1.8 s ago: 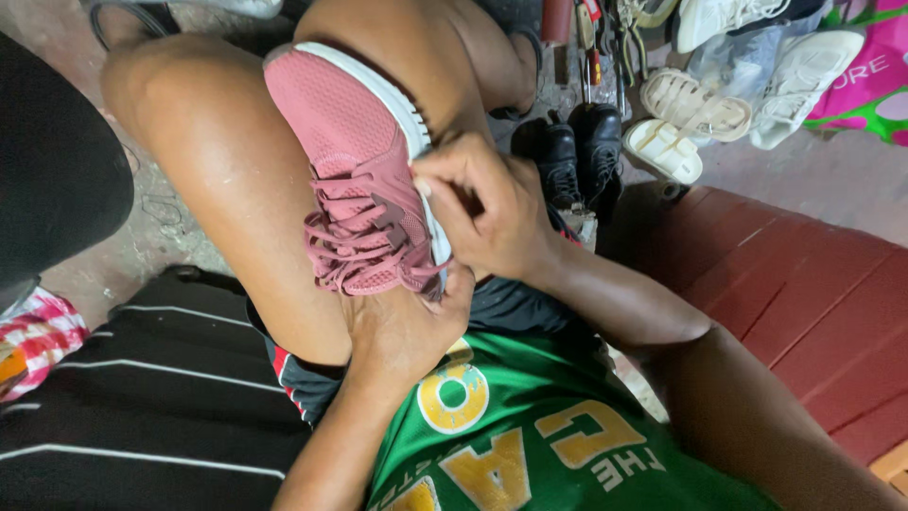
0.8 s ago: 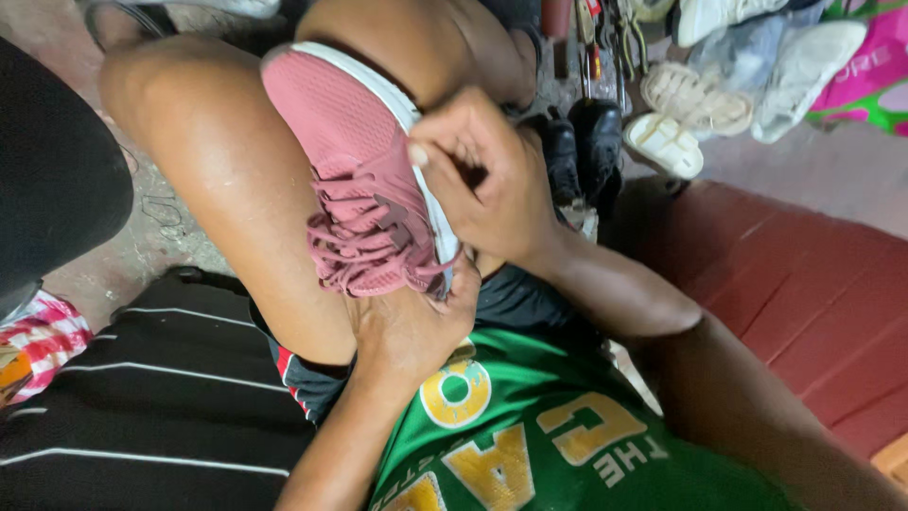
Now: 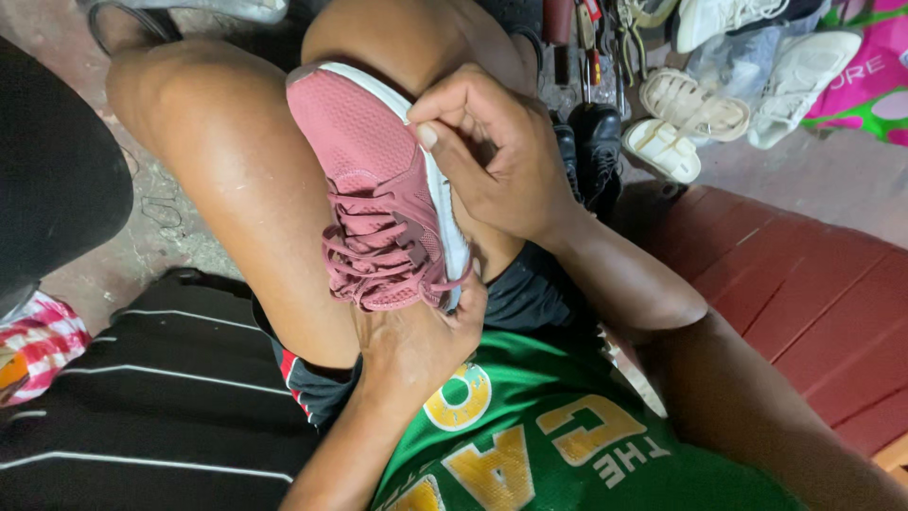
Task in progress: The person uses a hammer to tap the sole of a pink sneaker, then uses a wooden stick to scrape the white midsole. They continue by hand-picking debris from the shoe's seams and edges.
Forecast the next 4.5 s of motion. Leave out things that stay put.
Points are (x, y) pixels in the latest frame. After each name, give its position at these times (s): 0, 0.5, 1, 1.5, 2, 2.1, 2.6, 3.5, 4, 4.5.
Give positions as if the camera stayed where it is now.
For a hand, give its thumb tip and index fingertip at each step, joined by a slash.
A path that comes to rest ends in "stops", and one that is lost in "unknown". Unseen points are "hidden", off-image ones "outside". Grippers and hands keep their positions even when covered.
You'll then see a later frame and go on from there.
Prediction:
pink sneaker with white sole: (383, 193) (385, 200) (387, 196) (392, 202) (387, 197) (385, 193) (382, 189) (377, 185) (373, 183) (366, 168)
small red piece of sandpaper: (414, 126) (421, 140) (433, 159) (391, 96) (434, 173) (436, 165) (429, 143) (428, 183) (448, 180) (406, 163)
left hand: (468, 268)/(459, 248) (468, 268)/(454, 251) (470, 268)/(453, 249) (469, 268)/(456, 249) (466, 269)/(452, 246) (466, 266)/(450, 242) (468, 262)/(453, 239) (463, 261)/(437, 219) (441, 265)/(435, 252) (449, 253)/(431, 233)
right hand: (429, 134)/(429, 127) (433, 142)/(433, 137) (436, 153)/(437, 153) (399, 93)/(398, 88) (441, 166)/(444, 160) (440, 167)/(446, 159) (439, 152)/(445, 143) (435, 180)/(438, 171) (458, 185)/(459, 171) (413, 166)/(421, 154)

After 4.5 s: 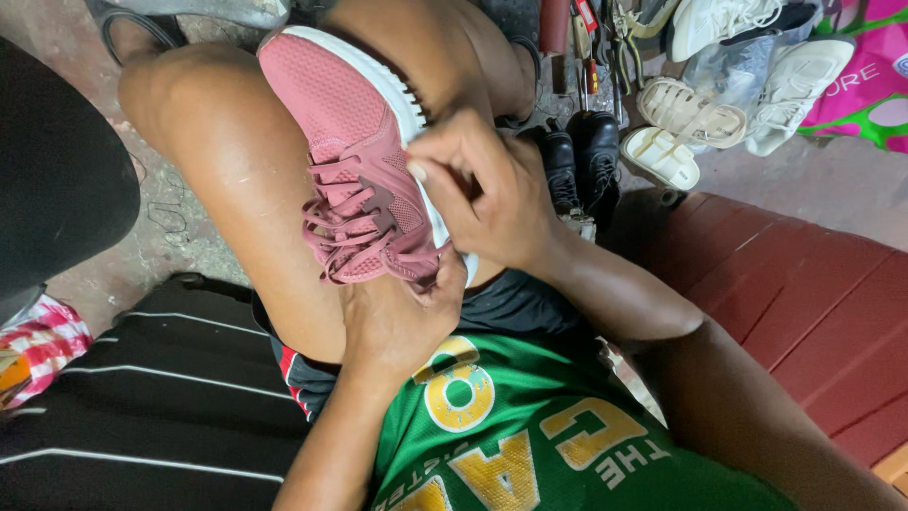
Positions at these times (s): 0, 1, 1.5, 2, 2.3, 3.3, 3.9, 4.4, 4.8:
pink sneaker with white sole: (369, 165) (361, 162) (368, 147) (371, 168) (379, 170) (353, 156) (352, 150) (356, 145) (357, 144)
small red piece of sandpaper: (409, 159) (427, 192) (442, 217) (466, 189) (474, 209) (444, 233) (438, 208) (432, 186) (435, 192)
left hand: (450, 249)/(432, 229) (431, 257)/(438, 232) (409, 219)/(426, 261) (436, 233)/(426, 227) (411, 264)/(401, 264) (413, 224)/(411, 251) (412, 227)/(408, 221) (417, 223)/(416, 236) (416, 226)/(417, 228)
right hand: (415, 162)/(423, 150) (437, 194)/(439, 190) (449, 213)/(454, 210) (469, 198)/(475, 174) (477, 213)/(479, 193) (455, 230)/(451, 223) (447, 204)/(446, 202) (443, 191)/(445, 185) (447, 200)/(449, 195)

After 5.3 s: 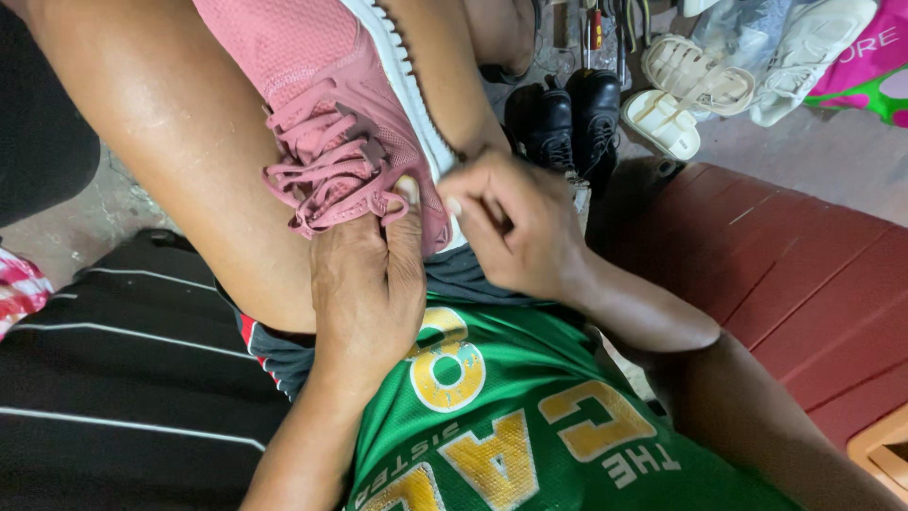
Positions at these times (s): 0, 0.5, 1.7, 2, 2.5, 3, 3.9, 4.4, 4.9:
small red piece of sandpaper: (444, 197) (454, 205) (451, 215) (452, 164) (440, 188) (429, 131) (425, 168) (427, 163) (435, 195)
left hand: (409, 197)/(411, 209) (410, 196)/(410, 204) (406, 190)/(405, 186) (407, 195)/(406, 193) (409, 194)/(404, 187) (407, 205)/(405, 198) (402, 205)/(396, 192) (405, 204)/(398, 187) (404, 206)/(400, 198)
right hand: (455, 198)/(454, 190) (457, 197)/(459, 189) (460, 210)/(457, 201) (453, 167)/(458, 162) (451, 194)/(455, 183) (438, 132)/(444, 125) (435, 167)/(439, 156) (437, 170)/(441, 157) (439, 188)/(443, 176)

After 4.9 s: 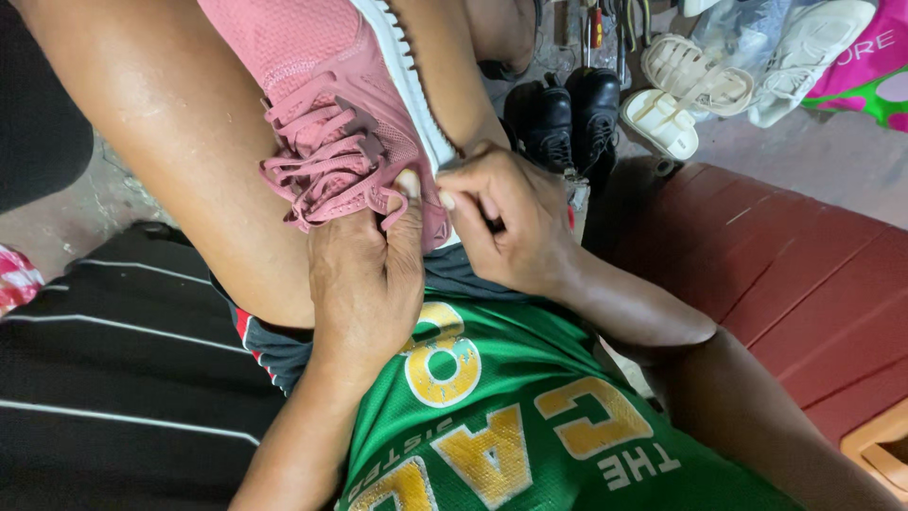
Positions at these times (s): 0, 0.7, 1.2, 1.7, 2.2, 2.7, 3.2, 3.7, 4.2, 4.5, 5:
pink sneaker with white sole: (345, 91) (349, 89) (349, 87) (344, 80) (314, 54) (305, 51) (293, 40) (295, 42) (294, 46) (288, 42) (265, 73)
small red piece of sandpaper: (438, 190) (444, 200) (450, 220) (460, 240) (482, 146) (463, 129) (446, 106) (463, 120) (465, 133) (471, 123) (466, 110)
left hand: (408, 201)/(404, 193) (408, 192)/(400, 194) (407, 183)/(401, 202) (381, 165)/(385, 218) (435, 138)/(409, 117) (426, 141)/(407, 136) (426, 147)/(404, 140) (434, 151)/(408, 132) (435, 144)/(407, 123) (436, 136)/(405, 136) (445, 151)/(404, 136)
right hand: (442, 184)/(447, 171) (453, 199)/(454, 185) (456, 217)/(460, 203) (467, 234)/(474, 222) (490, 142)/(496, 127) (465, 121)/(468, 117) (455, 98)/(458, 92) (479, 116)/(476, 108) (475, 134)/(479, 126) (481, 138)/(487, 131) (477, 111)/(483, 99)

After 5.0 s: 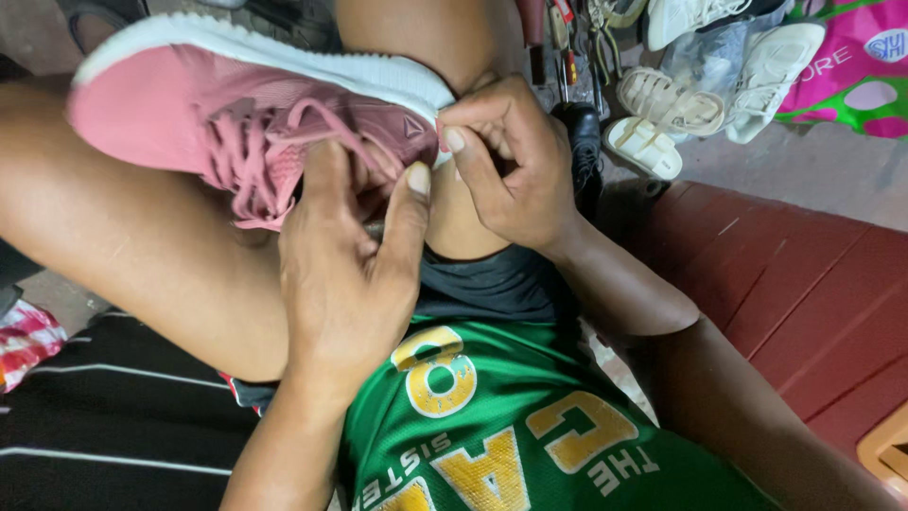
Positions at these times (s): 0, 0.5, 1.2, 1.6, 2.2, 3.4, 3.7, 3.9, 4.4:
pink sneaker with white sole: (255, 114) (264, 123) (258, 115) (247, 109) (284, 139) (285, 138) (286, 138) (271, 133) (437, 196)
small red piece of sandpaper: (443, 135) (435, 142) (423, 70) (430, 133) (433, 147) hidden hidden (470, 162) (478, 63)
left hand: (419, 171)/(383, 160) (409, 156)/(370, 148) (416, 157)/(370, 148) (406, 160)/(364, 142) (419, 227)/(397, 215) (441, 225)/(412, 203) (450, 231)/(411, 204) (444, 228)/(403, 201) (410, 236)/(436, 162)
right hand: (453, 136)/(457, 124) (446, 135)/(449, 126) (438, 70)/(443, 68) (440, 126)/(441, 117) (442, 133)/(438, 127) (409, 149)/(405, 142) (420, 144)/(414, 136) (475, 153)/(470, 128) (499, 61)/(504, 53)

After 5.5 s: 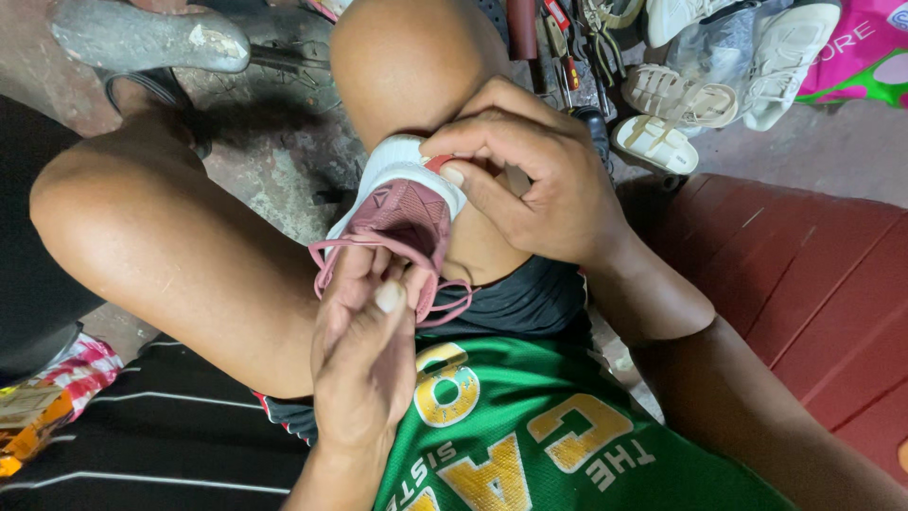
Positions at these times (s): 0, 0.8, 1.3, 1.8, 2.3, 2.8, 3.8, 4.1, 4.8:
pink sneaker with white sole: (397, 224) (368, 220) (366, 223) (363, 225) (357, 223) (368, 221) (397, 229) (379, 203) (368, 182)
small red piece of sandpaper: (438, 163) (449, 175) (453, 173) (444, 175) (412, 154) (415, 151) (449, 161) (406, 134) (426, 175)
left hand: (392, 284)/(395, 200) (462, 265)/(437, 213) (460, 267)/(434, 226) (456, 267)/(429, 218) (451, 267)/(427, 231) (447, 266)/(424, 218) (374, 271)/(385, 234) (400, 238)/(392, 194) (415, 216)/(392, 220)
right hand: (444, 169)/(438, 150) (459, 169)/(452, 160) (456, 172)/(453, 161) (445, 170)/(439, 161) (425, 157)/(428, 147) (432, 153)/(434, 144) (450, 151)/(446, 142) (418, 129)/(414, 118) (432, 167)/(433, 155)

